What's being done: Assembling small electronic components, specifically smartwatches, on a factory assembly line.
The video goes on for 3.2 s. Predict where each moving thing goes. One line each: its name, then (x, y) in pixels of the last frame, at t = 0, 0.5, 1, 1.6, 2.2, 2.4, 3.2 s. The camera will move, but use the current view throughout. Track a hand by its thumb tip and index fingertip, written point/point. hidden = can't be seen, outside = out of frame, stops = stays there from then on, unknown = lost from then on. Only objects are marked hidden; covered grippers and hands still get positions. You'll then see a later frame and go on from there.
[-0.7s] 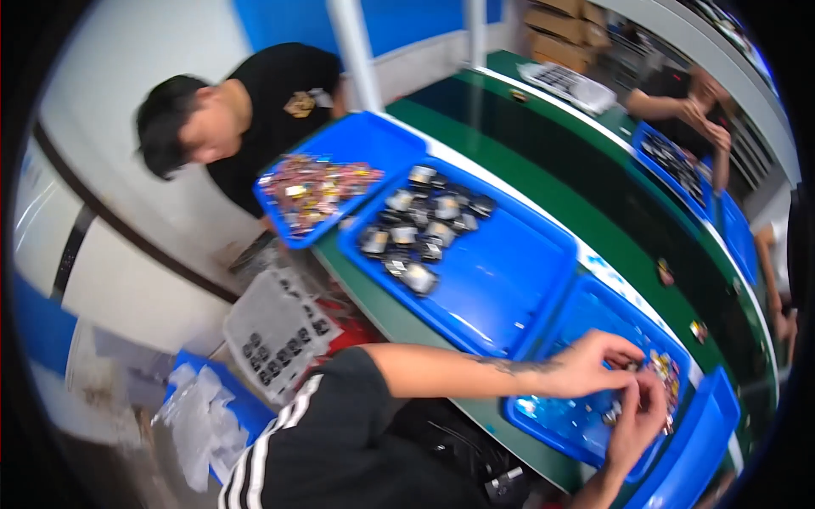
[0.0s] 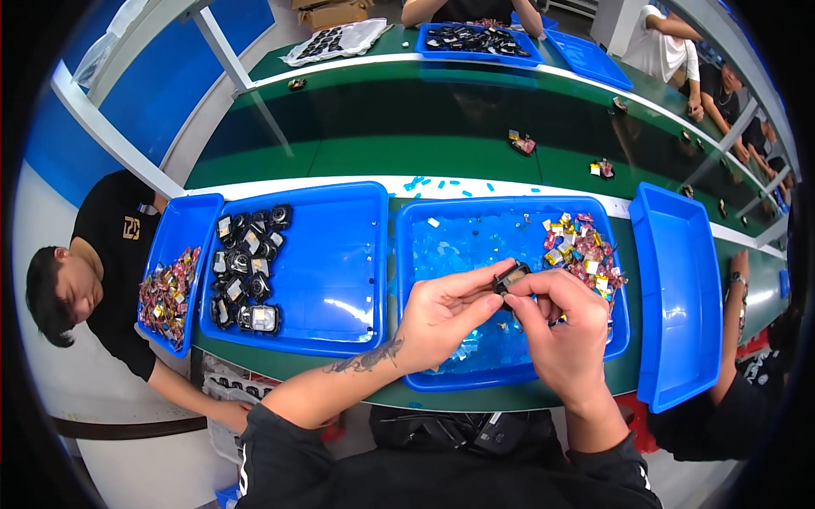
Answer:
black smartwatch case: (511, 277) (513, 281) (510, 294) (504, 296) (502, 289) stops
red circuit board with attached battery: hidden hidden (518, 319) (511, 321) (508, 299) (512, 296) hidden
left hand: (495, 303)/(509, 259) (494, 304)/(506, 260) (486, 313)/(519, 294) (495, 325)/(507, 309) (498, 312)/(507, 275) (498, 309)/(505, 259) (500, 304)/(503, 266)
right hand: (514, 299)/(522, 293) (511, 304)/(531, 296) (530, 318)/(534, 306) (528, 319)/(535, 315) (514, 306)/(541, 285) (516, 301)/(549, 280) (508, 300)/(533, 263)

